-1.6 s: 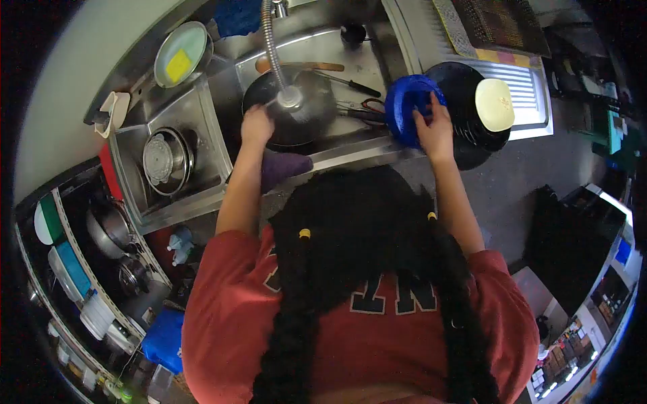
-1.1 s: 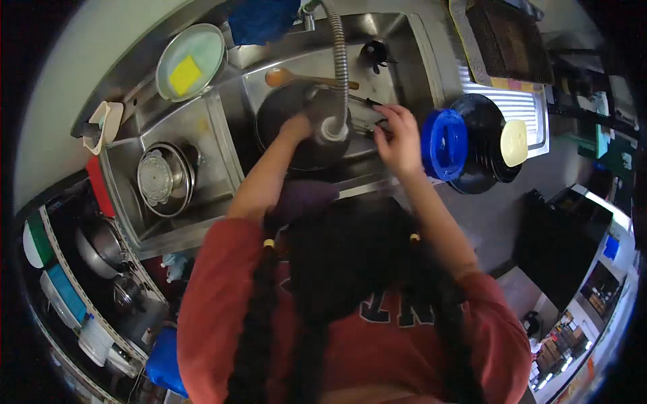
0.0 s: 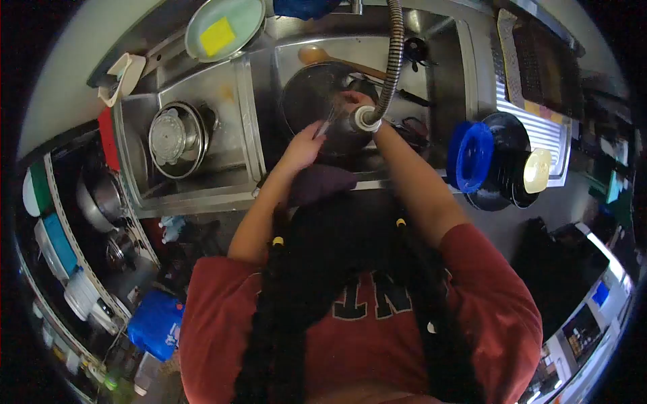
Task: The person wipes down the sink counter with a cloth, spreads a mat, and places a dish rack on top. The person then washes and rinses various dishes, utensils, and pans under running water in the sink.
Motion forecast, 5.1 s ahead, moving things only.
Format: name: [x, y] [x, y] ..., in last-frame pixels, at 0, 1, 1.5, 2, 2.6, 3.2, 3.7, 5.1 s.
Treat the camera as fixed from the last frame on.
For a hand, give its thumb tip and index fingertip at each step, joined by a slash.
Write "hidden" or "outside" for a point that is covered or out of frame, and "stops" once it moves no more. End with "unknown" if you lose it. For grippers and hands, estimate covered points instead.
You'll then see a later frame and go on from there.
metal wire whisk: [330, 117] [319, 131] [329, 131] [326, 127] [335, 116] [316, 98] [290, 104] hidden
metal ladle with black handle: [399, 92] [399, 92] [399, 92] [399, 92] [385, 90] [360, 74] [316, 91] [236, 108]
left hand: [324, 131]/[326, 122] [318, 136]/[323, 130] [325, 141]/[328, 133] [323, 143]/[325, 133] [329, 125]/[336, 125] [335, 101]/[337, 103] [280, 150]/[275, 122] [252, 137]/[249, 135]
right hand: [343, 92]/[336, 90] [336, 90]/[322, 101] [340, 90]/[341, 94] [339, 86]/[327, 96] [366, 90]/[370, 87] [364, 85]/[366, 77] [340, 103]/[329, 106] [321, 27]/[357, 22]

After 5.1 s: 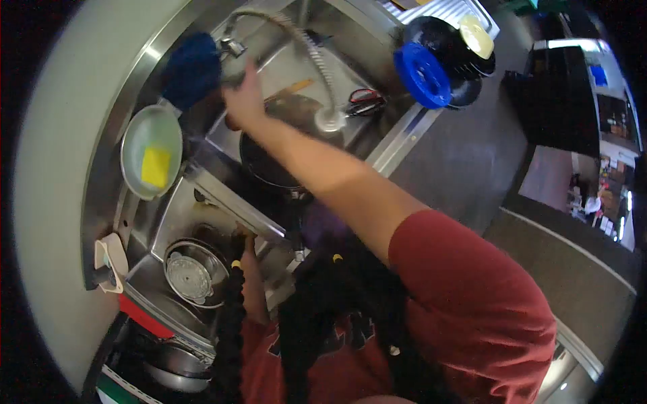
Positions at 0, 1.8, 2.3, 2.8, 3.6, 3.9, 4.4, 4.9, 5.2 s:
left hand: [253, 220]/[249, 221] [522, 64]/[518, 58] [510, 37]/[506, 33] [513, 6]/[511, 5] [541, 7]/[541, 7] [554, 18]/[554, 18] [540, 14]/[538, 13] [546, 19]/[546, 19] [547, 21]/[546, 21]
right hand: [225, 87]/[248, 59] [525, 161]/[525, 165] [548, 88]/[545, 88] [547, 50]/[545, 51] [546, 43]/[545, 43] [557, 40]/[556, 41] [559, 48]/[557, 49] [585, 49]/[585, 49] [585, 55]/[586, 54]

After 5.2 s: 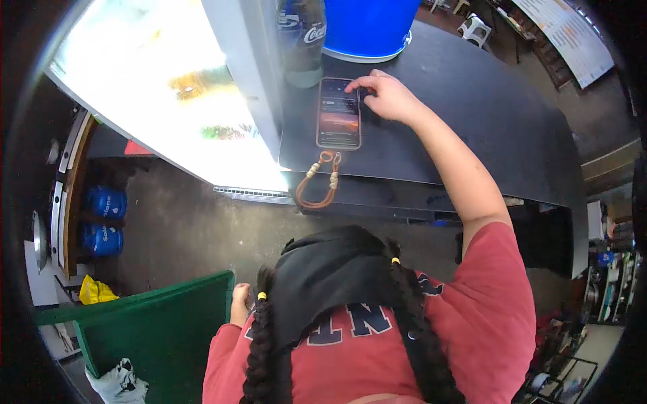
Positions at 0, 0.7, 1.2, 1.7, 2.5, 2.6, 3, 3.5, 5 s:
left hand: [251, 283]/[250, 284] [261, 275]/[255, 267] [418, 248]/[417, 245] [508, 294]/[509, 292] [541, 282]/[539, 280] [543, 281]/[541, 279] [559, 271]/[558, 270] [577, 279]/[577, 276] [591, 287]/[590, 287]
right hand: [372, 97]/[350, 86] [484, 228]/[485, 217] [510, 364]/[511, 358] [513, 348]/[512, 345] [546, 348]/[544, 349] [556, 340]/[556, 340] [567, 319]/[565, 318] [573, 316]/[571, 316] [587, 316]/[587, 316]

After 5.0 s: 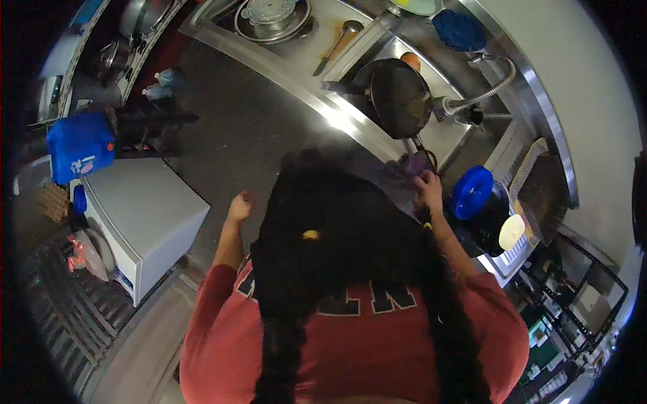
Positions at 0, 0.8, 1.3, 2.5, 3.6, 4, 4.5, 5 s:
purple cloth: [409, 170] [211, 42] [204, 27] [198, 25] stops
large black frying pan: [398, 98] [398, 98] [398, 98] [406, 94] [404, 50] [339, 5] outside outside
frying pan with red underside: [420, 144] hidden hidden [420, 135] [417, 108] [405, 93] stops
left hand: [254, 193]/[252, 190] [189, 65]/[192, 61] [205, 18]/[185, 20] [371, 97]/[364, 95] [348, 58]/[344, 54] [262, 27]/[268, 25] [248, 22]/[249, 24] [247, 21]/[248, 24]
right hand: [416, 186]/[413, 174] [214, 46]/[216, 44] [232, 24]/[231, 10] [425, 143]/[423, 144] [427, 140]/[430, 140] [428, 139]/[433, 142] [427, 138]/[434, 144] [424, 140]/[429, 144]

